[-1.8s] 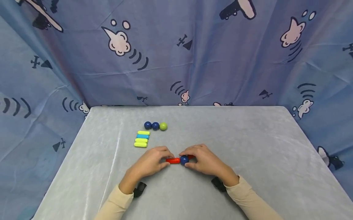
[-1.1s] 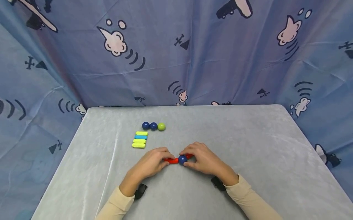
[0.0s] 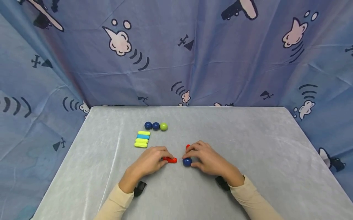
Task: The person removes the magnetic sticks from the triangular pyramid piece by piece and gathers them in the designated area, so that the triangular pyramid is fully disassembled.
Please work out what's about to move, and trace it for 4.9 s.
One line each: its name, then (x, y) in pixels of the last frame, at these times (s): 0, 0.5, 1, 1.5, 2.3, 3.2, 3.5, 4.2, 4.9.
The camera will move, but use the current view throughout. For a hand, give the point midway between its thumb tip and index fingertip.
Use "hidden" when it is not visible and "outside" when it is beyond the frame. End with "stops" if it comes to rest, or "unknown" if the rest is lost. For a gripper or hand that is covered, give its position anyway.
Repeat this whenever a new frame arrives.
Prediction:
red magnetic stick: (170, 160) (170, 159) (169, 159) (168, 159) (146, 151) (139, 151) stops
red magnetic stick: (188, 150) (188, 150) (186, 149) (186, 149) (186, 150) (181, 152) (181, 153) stops
left hand: (177, 160) (175, 160) (174, 160) (172, 159) (150, 153) (142, 152) stops

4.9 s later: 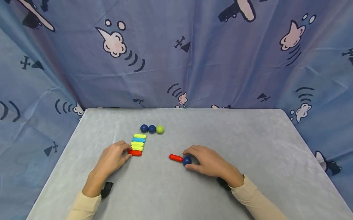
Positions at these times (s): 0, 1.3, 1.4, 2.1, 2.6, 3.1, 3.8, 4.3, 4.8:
red magnetic stick: (176, 158) (173, 166) (172, 166) (173, 166) (171, 167) (170, 168) (165, 166) (147, 159) (137, 158)
left hand: (138, 153) (179, 165) (179, 166) (179, 166) (178, 167) (174, 168) (168, 167) (151, 161) (140, 158)
right hand: (190, 160) (187, 165) stops

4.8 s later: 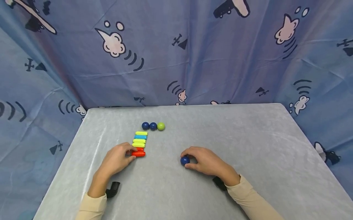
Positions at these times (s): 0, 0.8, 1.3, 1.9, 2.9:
dark blue magnetic ball: (185, 161) (185, 161) (185, 161) (180, 146) (172, 127)
right hand: (189, 162) (189, 162) (188, 161) (184, 146) (176, 129)

